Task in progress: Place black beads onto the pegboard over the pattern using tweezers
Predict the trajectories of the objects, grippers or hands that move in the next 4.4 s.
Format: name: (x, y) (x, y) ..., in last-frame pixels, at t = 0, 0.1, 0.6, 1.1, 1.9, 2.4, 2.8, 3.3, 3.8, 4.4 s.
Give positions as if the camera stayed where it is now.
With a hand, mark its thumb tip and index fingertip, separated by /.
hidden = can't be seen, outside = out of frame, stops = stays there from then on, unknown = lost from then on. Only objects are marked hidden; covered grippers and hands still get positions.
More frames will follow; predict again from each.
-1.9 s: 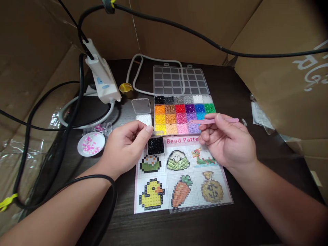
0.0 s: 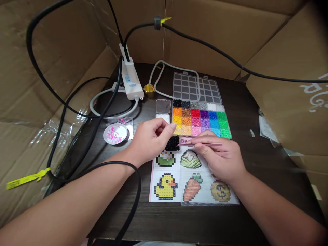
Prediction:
pink tweezers: (201, 144) (201, 144) (202, 146) (202, 148) (200, 148) (199, 146) (201, 145) (211, 142) (209, 141) (201, 148)
right hand: (195, 144)/(189, 143) (195, 144)/(189, 143) (196, 147)/(191, 146) (196, 148)/(190, 147) (194, 149)/(188, 147) (194, 148)/(188, 145) (195, 147)/(190, 142) (207, 142)/(203, 138) (206, 141)/(203, 138) (195, 150)/(189, 146)

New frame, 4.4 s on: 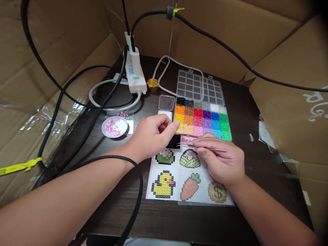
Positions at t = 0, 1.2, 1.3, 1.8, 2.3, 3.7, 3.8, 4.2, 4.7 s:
pink tweezers: (203, 148) (202, 146) (202, 146) (214, 144) (215, 152) (215, 149) (215, 147) (204, 146) (204, 145)
right hand: (196, 149)/(192, 145) (196, 147)/(192, 145) (197, 147)/(192, 145) (205, 144)/(203, 141) (206, 153)/(201, 152) (206, 152)/(202, 149) (207, 150)/(203, 146) (197, 146)/(193, 144) (197, 145)/(193, 144)

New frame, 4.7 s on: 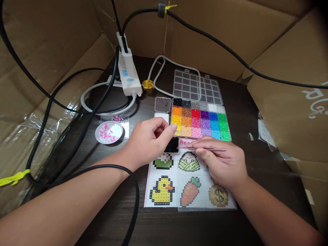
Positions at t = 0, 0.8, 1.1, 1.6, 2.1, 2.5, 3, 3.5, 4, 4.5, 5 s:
pink tweezers: (202, 149) (212, 155) (210, 156) (210, 155) (202, 148) (200, 149) (202, 149) (210, 149) (213, 157) stops
right hand: (196, 149)/(191, 148) (203, 157)/(198, 157) (201, 158)/(195, 158) (202, 157)/(197, 157) (196, 149)/(191, 148) (194, 150)/(190, 150) (195, 151)/(190, 151) (203, 150)/(199, 148) (203, 159)/(197, 159) stops

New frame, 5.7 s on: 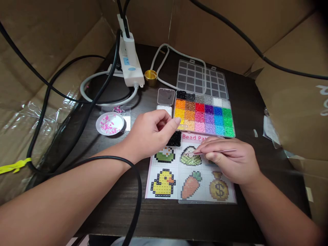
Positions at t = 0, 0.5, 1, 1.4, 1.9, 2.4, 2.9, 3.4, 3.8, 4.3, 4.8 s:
pink tweezers: (214, 151) (213, 152) (211, 143) (206, 144) (206, 143) (206, 143) (220, 147) (213, 150) (214, 152) stops
right hand: (204, 154)/(198, 153) (204, 154)/(198, 152) (203, 144)/(199, 141) (199, 145)/(193, 144) (199, 143)/(194, 142) (199, 142)/(194, 142) (211, 147)/(206, 148) (202, 152)/(198, 153) stops

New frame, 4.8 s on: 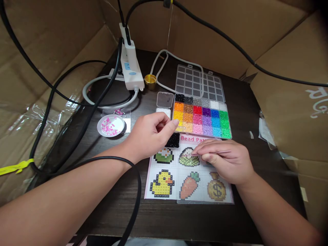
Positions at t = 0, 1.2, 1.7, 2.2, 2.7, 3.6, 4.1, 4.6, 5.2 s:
pink tweezers: (210, 153) (201, 143) (202, 143) (213, 151) (210, 154) (206, 146) (201, 144) stops
right hand: (201, 155)/(195, 155) (194, 143)/(189, 142) (194, 142)/(189, 139) (204, 154)/(199, 153) (200, 156)/(194, 156) (198, 146)/(194, 145) (195, 145)/(189, 144) stops

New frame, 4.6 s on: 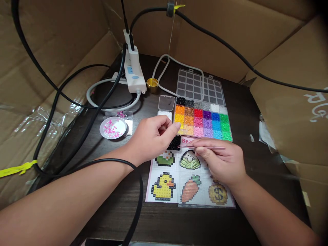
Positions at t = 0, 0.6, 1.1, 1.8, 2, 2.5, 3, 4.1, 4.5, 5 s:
pink tweezers: (203, 147) (204, 148) (212, 154) (206, 166) (204, 167) (203, 167) (203, 168) (202, 168) stops
black bead: hidden hidden (189, 156) (176, 171) stops
right hand: (196, 147)/(191, 147) (198, 147)/(193, 146) (204, 156)/(199, 156) (196, 169)/(190, 169) (196, 170)/(190, 171) (195, 171)/(190, 173) (195, 171)/(190, 172) (195, 172)/(189, 172) (195, 172)/(189, 173) (194, 175)/(189, 175)

